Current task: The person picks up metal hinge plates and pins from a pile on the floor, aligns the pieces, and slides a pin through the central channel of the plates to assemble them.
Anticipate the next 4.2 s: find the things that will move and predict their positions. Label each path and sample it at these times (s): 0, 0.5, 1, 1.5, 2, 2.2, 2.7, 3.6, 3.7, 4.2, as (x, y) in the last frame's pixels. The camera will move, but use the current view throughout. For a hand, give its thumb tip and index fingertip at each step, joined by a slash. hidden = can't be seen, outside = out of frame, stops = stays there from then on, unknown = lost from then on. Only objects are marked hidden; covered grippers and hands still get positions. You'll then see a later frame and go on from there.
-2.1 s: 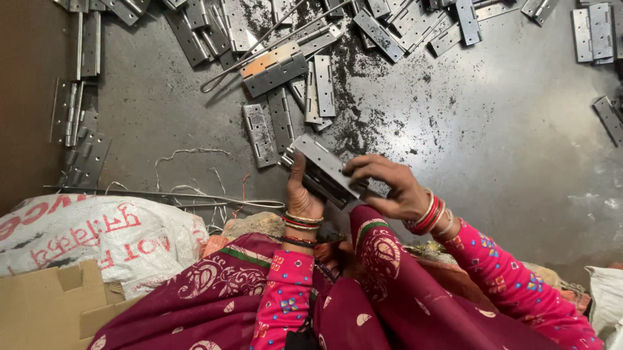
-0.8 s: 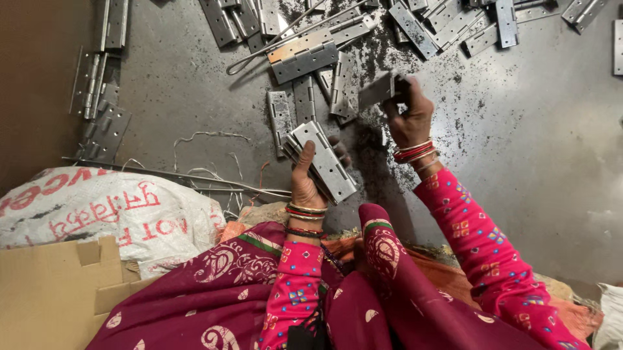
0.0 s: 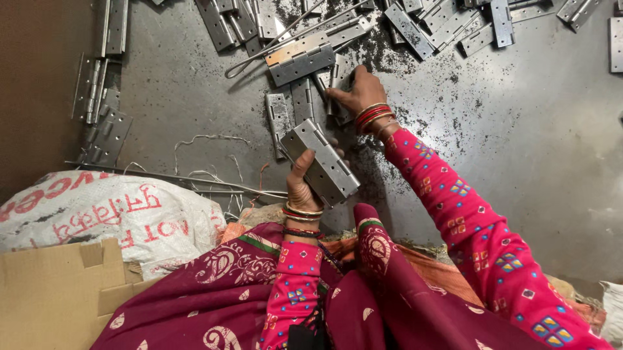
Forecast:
stack of steel hinges: (319, 162) (320, 161) (319, 160) (318, 162) (317, 161) (317, 161) (315, 158) (332, 181) (345, 186) outside
steel hinge: (342, 83) (349, 87) (364, 83) (319, 159) hidden hidden hidden hidden hidden hidden
steel hinge: (331, 99) (331, 99) (331, 99) (331, 99) (329, 98) (330, 98) (347, 104) hidden hidden hidden
left hand: (309, 153)/(323, 138) (312, 149)/(320, 141) (302, 147)/(319, 139) (297, 152)/(317, 140) (301, 152)/(318, 137) (301, 149)/(317, 137) (294, 149)/(313, 136) (337, 169)/(327, 151) (347, 175)/(334, 152) (330, 163)/(321, 145)
right hand: (327, 90)/(355, 82) (354, 101)/(366, 85) (369, 90)/(374, 88) (323, 144)/(332, 146) (336, 117)/(354, 97) (341, 119)/(349, 105) (350, 110)/(350, 96) (338, 194)/(330, 156) (352, 191)/(335, 173) outside

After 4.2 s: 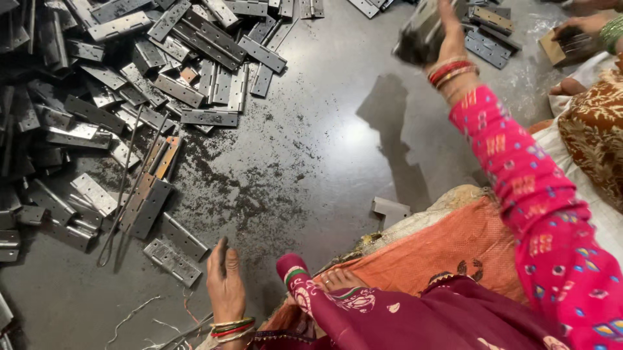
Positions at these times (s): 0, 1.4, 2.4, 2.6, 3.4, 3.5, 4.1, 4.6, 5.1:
stack of steel hinges: hidden (171, 225) (207, 281) (205, 282) (204, 283) (205, 284) (202, 284) (209, 266) (217, 269)
steel hinge: (184, 236) (184, 236) (203, 210) (219, 208) hidden hidden hidden hidden hidden
steel hinge: (172, 262) (172, 262) (172, 262) (172, 262) (172, 262) (170, 252) (158, 244) (183, 284) hidden
steel hinge: hidden (146, 198) (146, 198) (146, 198) (146, 198) (146, 198) (146, 198) (146, 198) (167, 189)
left hand: (235, 249)/(226, 237) (183, 257)/(187, 252) (171, 286)/(181, 268) (173, 286)/(179, 268) (174, 287)/(187, 277) (176, 289)/(188, 281) (172, 289)/(181, 282) (186, 260)/(193, 260) (194, 259)/(198, 259)
right hand: (443, 6)/(427, 12) (183, 207)/(182, 209) (205, 205)/(199, 199) (218, 208)/(205, 202) (184, 243)/(195, 223) (187, 244)/(191, 218) (196, 231)/(192, 230) (183, 229)/(184, 226) (195, 193)/(189, 176)

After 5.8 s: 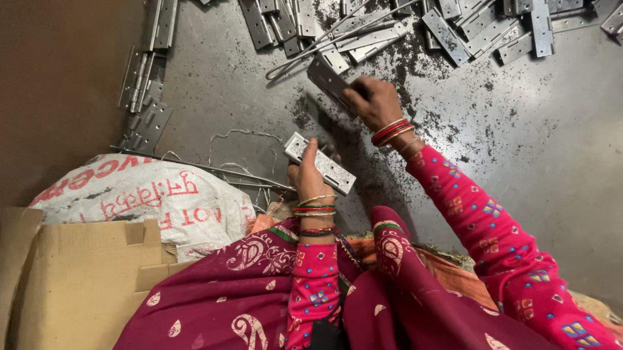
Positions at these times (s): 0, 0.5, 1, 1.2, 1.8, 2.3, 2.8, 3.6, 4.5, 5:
steel hinge: (333, 85) (321, 151) hidden hidden hidden hidden hidden hidden hidden hidden
steel hinge: (370, 37) (370, 37) (367, 43) (366, 60) (362, 114) hidden hidden hidden hidden hidden
steel hinge: hidden hidden hidden hidden (380, 63) (376, 65) (376, 80) hidden hidden hidden
steel hinge: (332, 56) (332, 56) (332, 56) (332, 56) (332, 56) (332, 56) (332, 56) (332, 56) (387, 90) (419, 124)
left hand: (311, 140)/(308, 145) (316, 136)/(312, 138) (319, 144)/(315, 145) (316, 143)/(313, 144) (324, 138)/(328, 139) (328, 142)/(326, 142) (322, 140)/(323, 142) (325, 142)/(323, 137) (318, 141)/(314, 138) (315, 143)/(315, 140)
right hand: (349, 96)/(352, 97) (345, 137)/(346, 136) (351, 71)/(364, 27) (371, 76)/(379, 74) (375, 129)/(372, 127) (379, 71)/(384, 55) (384, 83)/(393, 81) (338, 87)/(356, 88) (389, 90)/(393, 82) (424, 110)/(416, 108)

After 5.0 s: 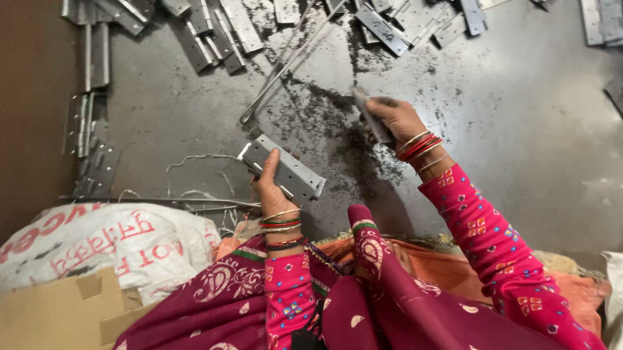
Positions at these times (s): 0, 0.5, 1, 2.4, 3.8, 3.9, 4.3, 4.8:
stack of steel hinges: (282, 169) (273, 177) (269, 179) (254, 180) (252, 180) (253, 179) (255, 179) (259, 179)
steel hinge: (373, 117) (514, 92) (304, 113) (333, 201) (360, 135) (358, 132) (361, 136) (374, 138)
left hand: (273, 153)/(274, 150) (260, 158)/(268, 156) (254, 159)/(261, 158) (237, 162)/(247, 160) (231, 162)/(242, 158) (234, 160)/(245, 157) (239, 160)/(248, 158) (244, 160)/(251, 157)
right hand: (375, 102)/(370, 101) (499, 83)/(514, 89) (315, 121)/(322, 117) (353, 196)/(337, 191) (358, 149)/(371, 122) (359, 149)/(372, 123) (362, 150)/(376, 136) (376, 146)/(374, 133)

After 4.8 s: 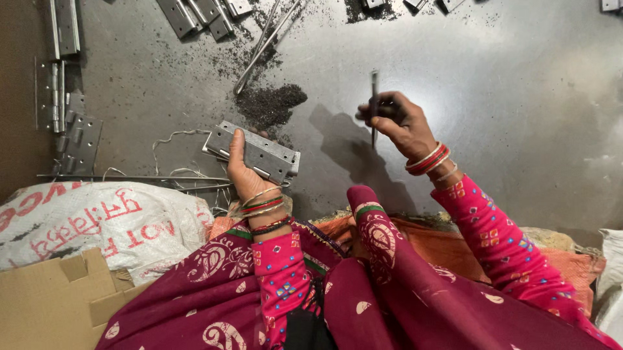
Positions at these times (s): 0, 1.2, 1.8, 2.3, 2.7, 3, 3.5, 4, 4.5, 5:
stack of steel hinges: (252, 154) (273, 145) (315, 147) (585, 78) hidden hidden hidden hidden hidden hidden
long bent wire tongs: (266, 43) (266, 43) (266, 43) (266, 43) (266, 43) (261, 18) (277, 5) (335, 33) outside outside
steel hinge: (374, 109) (365, 85) hidden hidden hidden hidden hidden hidden hidden hidden
left hand: (235, 133)/(242, 130) (253, 126)/(265, 123) (320, 141)/(312, 129) (317, 143)/(308, 126) (271, 123)/(256, 112) (217, 97)/(202, 87) (243, 82)/(232, 83) (342, 142)/(335, 129) (343, 148)/(336, 137) (356, 152)/(349, 141)
right hand: (375, 119)/(373, 105) (360, 106)/(366, 97) (320, 180)/(307, 154) (599, 75)/(574, 74) (442, 123)/(445, 114) (383, 153)/(385, 137) (370, 156)/(368, 144) (354, 99)/(357, 95) outside outside

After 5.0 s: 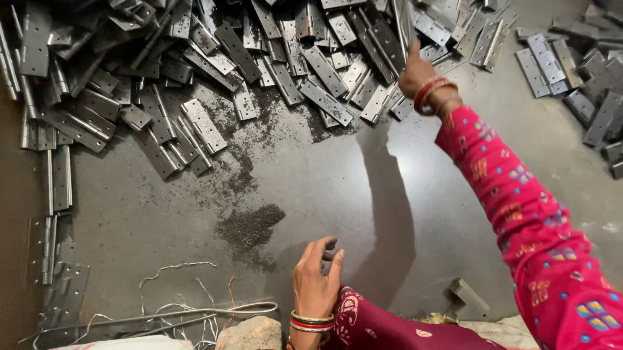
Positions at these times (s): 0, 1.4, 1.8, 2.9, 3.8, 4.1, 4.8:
long bent wire tongs: (402, 24) (342, 36) (374, 162) (362, 193) (421, 127) (425, 191) (483, 145)
loose bunch of steel hinges: (350, 78) (345, 143) (337, 149) (352, 184) (364, 172) (365, 190) (350, 172)
steel hinge: hidden hidden hidden hidden hidden (427, 189) (415, 196)
left hand: (340, 252)/(332, 241) (348, 255)/(337, 239) (340, 249)/(328, 234) (340, 255)/(324, 237) (350, 256)/(334, 236) (339, 247)/(323, 230) (371, 216)/(365, 185)
right hand: (406, 73)/(415, 39) (361, 89)/(363, 62) (409, 228)/(409, 202) (424, 251)/(421, 223) (437, 207)/(445, 175) (445, 265)/(453, 232) (415, 197)/(431, 188)

